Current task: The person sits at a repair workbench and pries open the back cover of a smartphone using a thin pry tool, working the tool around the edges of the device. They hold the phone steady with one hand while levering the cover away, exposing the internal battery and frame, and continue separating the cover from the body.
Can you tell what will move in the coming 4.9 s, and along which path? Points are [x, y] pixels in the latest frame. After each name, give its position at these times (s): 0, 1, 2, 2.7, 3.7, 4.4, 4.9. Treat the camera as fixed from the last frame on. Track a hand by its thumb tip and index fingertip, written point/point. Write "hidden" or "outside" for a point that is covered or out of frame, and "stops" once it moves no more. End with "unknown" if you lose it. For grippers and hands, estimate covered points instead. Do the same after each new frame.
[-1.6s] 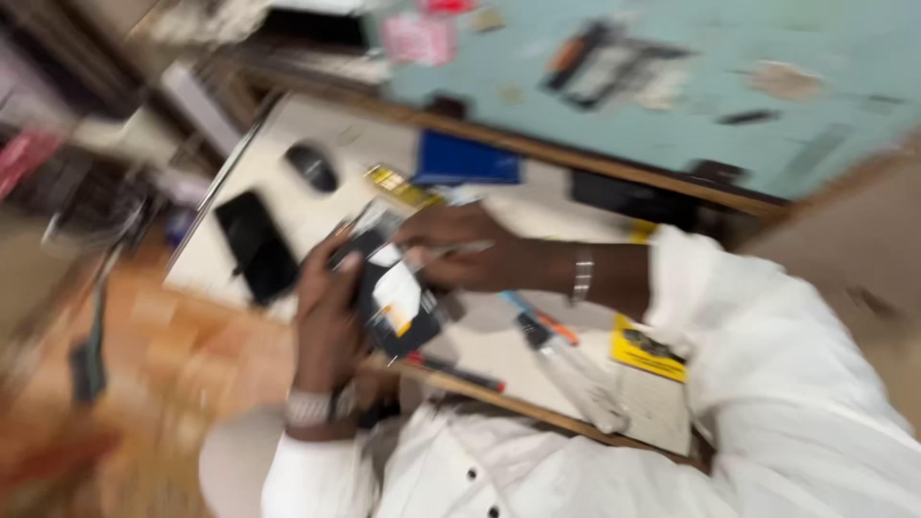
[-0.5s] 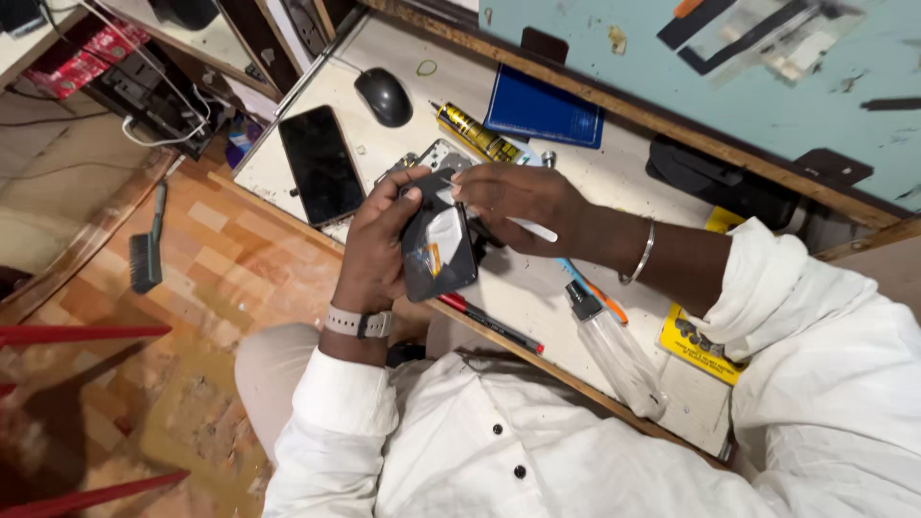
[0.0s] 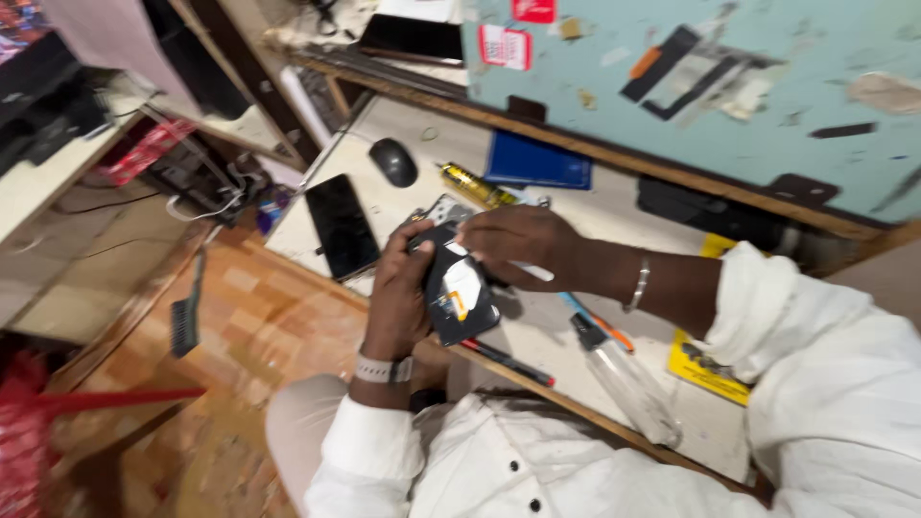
black smartphone with cracked back: [455, 285] [463, 293] [455, 290] [446, 268] [464, 279] [457, 272] [456, 268]
thin metal tweezers: [511, 262] [503, 263] [514, 247] [514, 236] stops
left hand: [428, 244]/[432, 224] [446, 251]/[453, 231] [440, 248]/[446, 229] [415, 236]/[415, 215] [445, 244]/[448, 223] [435, 237]/[436, 218] [431, 235]/[433, 214]
right hand: [479, 254]/[462, 241] [472, 259]/[468, 243] [474, 249]/[471, 236] [477, 244]/[483, 225] [471, 238]/[482, 222] [473, 232]/[475, 215] [478, 238]/[468, 223]

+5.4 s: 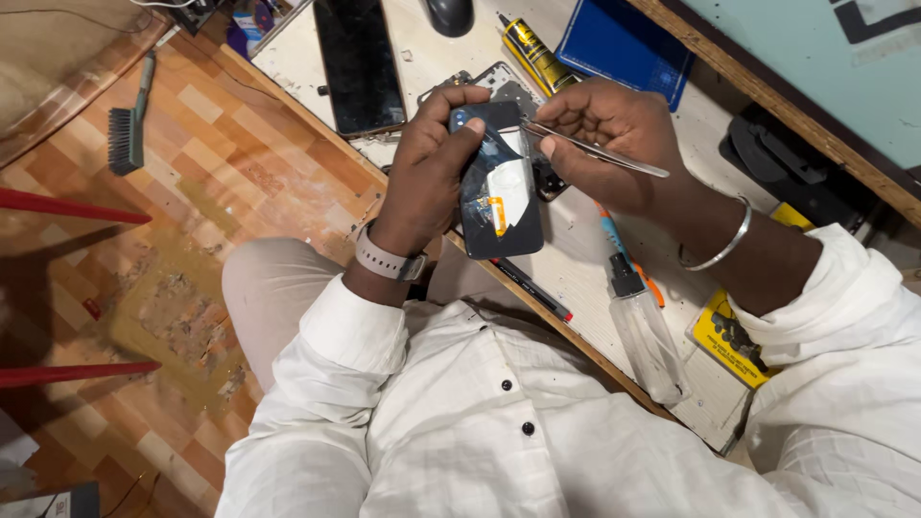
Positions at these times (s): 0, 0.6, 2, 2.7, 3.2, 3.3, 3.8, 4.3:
black smartphone with cracked back: [497, 180] [497, 189] [448, 132] [462, 168] [488, 173] [485, 175] [514, 176] [518, 174]
thin metal tweezers: [594, 148] [592, 154] [597, 181] [593, 196] [598, 152] [608, 141] stops
left hand: [481, 122]/[489, 93] [486, 131]/[502, 106] [418, 79]/[463, 91] [480, 125]/[524, 123] [478, 131]/[513, 113] [468, 137]/[489, 107] [507, 158]/[488, 90] [506, 149]/[485, 84]
right hand: [548, 148]/[540, 119] [551, 134]/[547, 115] [554, 176]/[539, 151] [549, 195]/[529, 171] [571, 156]/[558, 131] [573, 138]/[560, 116] [571, 141]/[565, 114] [569, 136]/[568, 111]

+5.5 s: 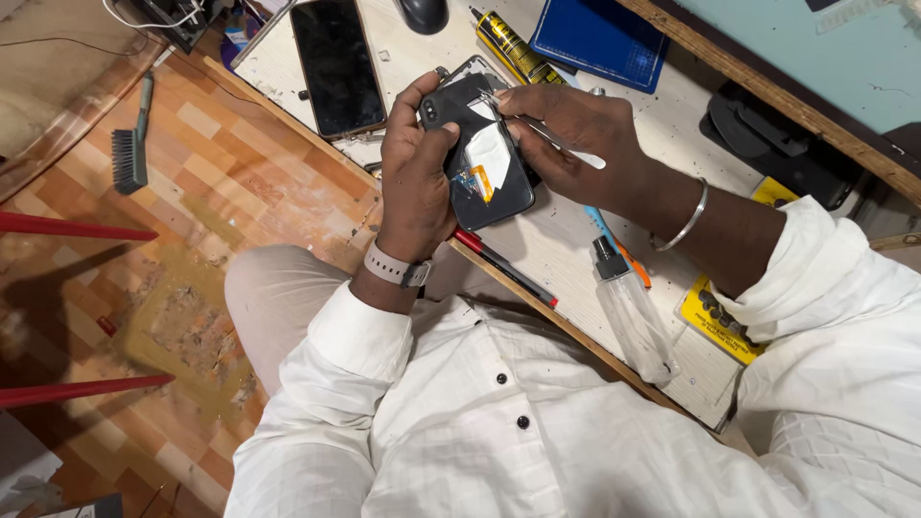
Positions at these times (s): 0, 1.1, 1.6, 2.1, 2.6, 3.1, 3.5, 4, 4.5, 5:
thin metal tweezers: [547, 134] [542, 146] [559, 109] [560, 114] [561, 115] [572, 109] [565, 110] [550, 132] [547, 161] [552, 126]
right hand: [514, 128]/[503, 104] [514, 135]/[494, 118] [527, 108]/[510, 92] [529, 111]/[513, 89] [520, 110]/[508, 95] [532, 114]/[525, 90] [526, 117]/[519, 95] [524, 130]/[511, 115] [522, 156]/[503, 131] [517, 129]/[506, 112]

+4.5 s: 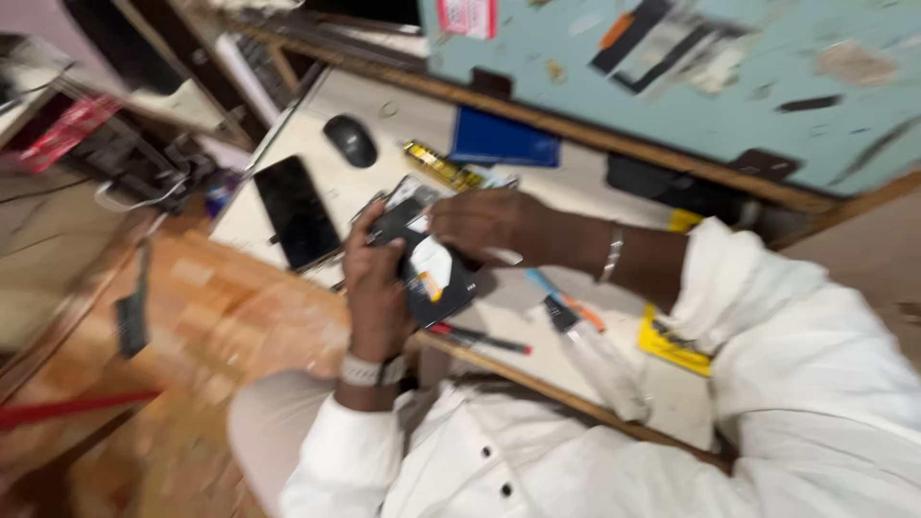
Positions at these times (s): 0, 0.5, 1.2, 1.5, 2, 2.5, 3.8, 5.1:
black smartphone with cracked back: [423, 263] [424, 259] [423, 262] [415, 261] [433, 275] [439, 283] [416, 255] [416, 267]
thin metal tweezers: [478, 245] [469, 218] [473, 231] [473, 237] [482, 233] [481, 246] [473, 212] [478, 196]
left hand: [399, 244]/[386, 202] [399, 245]/[384, 206] [395, 240]/[379, 199] [389, 241]/[370, 198] [412, 252]/[397, 206] [429, 254]/[422, 212] [389, 232]/[376, 205] [391, 228]/[396, 201]
right hand: [456, 245]/[433, 230] [442, 227]/[427, 217] [447, 240]/[432, 225] [447, 248]/[433, 235] [448, 243]/[440, 213] [448, 244]/[441, 227] [446, 218]/[433, 198] [459, 226]/[445, 222]

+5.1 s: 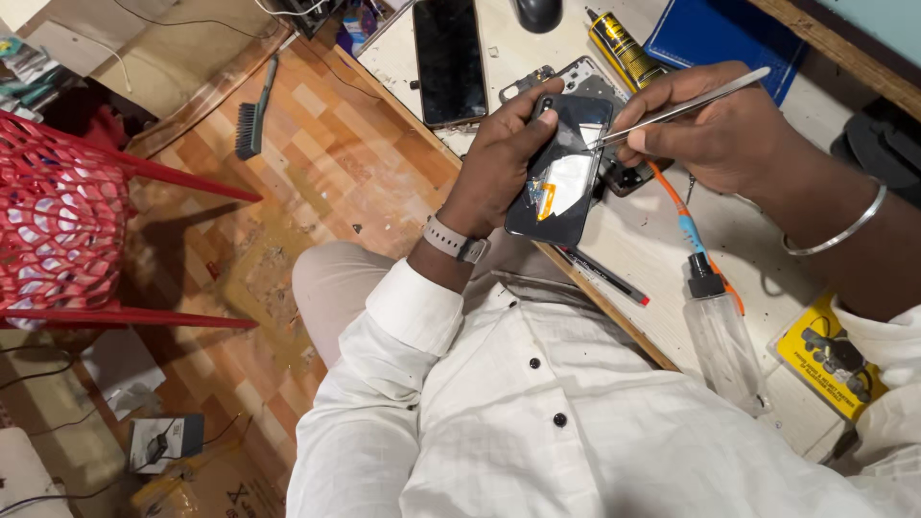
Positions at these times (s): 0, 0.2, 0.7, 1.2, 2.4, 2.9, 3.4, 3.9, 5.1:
black smartphone with cracked back: [560, 170] [556, 164] [549, 160] [546, 160] [567, 141] [569, 142] [572, 144] [569, 146] [558, 141]
thin metal tweezers: [681, 108] [682, 109] [668, 123] [664, 130] [678, 105] [688, 110] [690, 105] [677, 120] [659, 109]
left hand: [554, 114]/[569, 84] [548, 114]/[566, 88] [538, 109]/[559, 86] [538, 109]/[556, 82] [553, 136]/[556, 72] [562, 138]/[562, 73] [570, 136]/[575, 66] [570, 134]/[581, 81] [559, 136]/[550, 72]
right hand: [638, 139]/[622, 127] [635, 138]/[621, 124] [617, 146]/[610, 124] [612, 150]/[607, 129] [626, 123]/[623, 102] [626, 125]/[627, 102] [627, 130]/[623, 104] [629, 132]/[625, 115] [624, 129]/[618, 108]

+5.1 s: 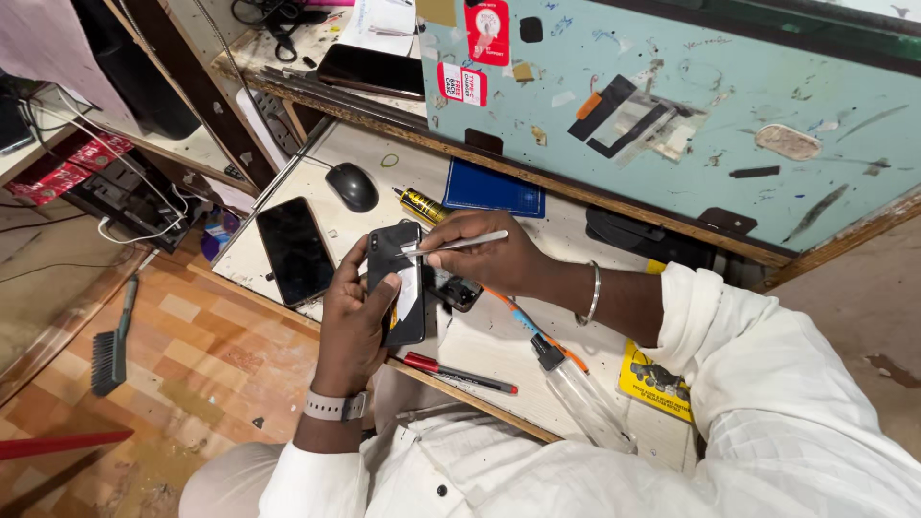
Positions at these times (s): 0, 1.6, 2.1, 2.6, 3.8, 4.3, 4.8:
black smartphone with cracked back: [397, 283] [387, 281] [376, 297] [364, 308] [386, 306] [391, 298] [397, 300]
thin metal tweezers: [452, 245] [434, 229] [414, 286] [407, 300] hidden [426, 300] [445, 299]
black smartphone with large round camera: hidden hidden hidden [305, 55] [375, 233] [407, 199] [416, 185]
left hand: [394, 281]/[375, 238] [385, 265]/[344, 231] [377, 284]/[332, 246] [365, 295]/[322, 253] [391, 287]/[349, 243] [392, 284]/[351, 244] [396, 288]/[358, 249]
right hand: [434, 263]/[425, 251] [442, 204]/[448, 182] unknown

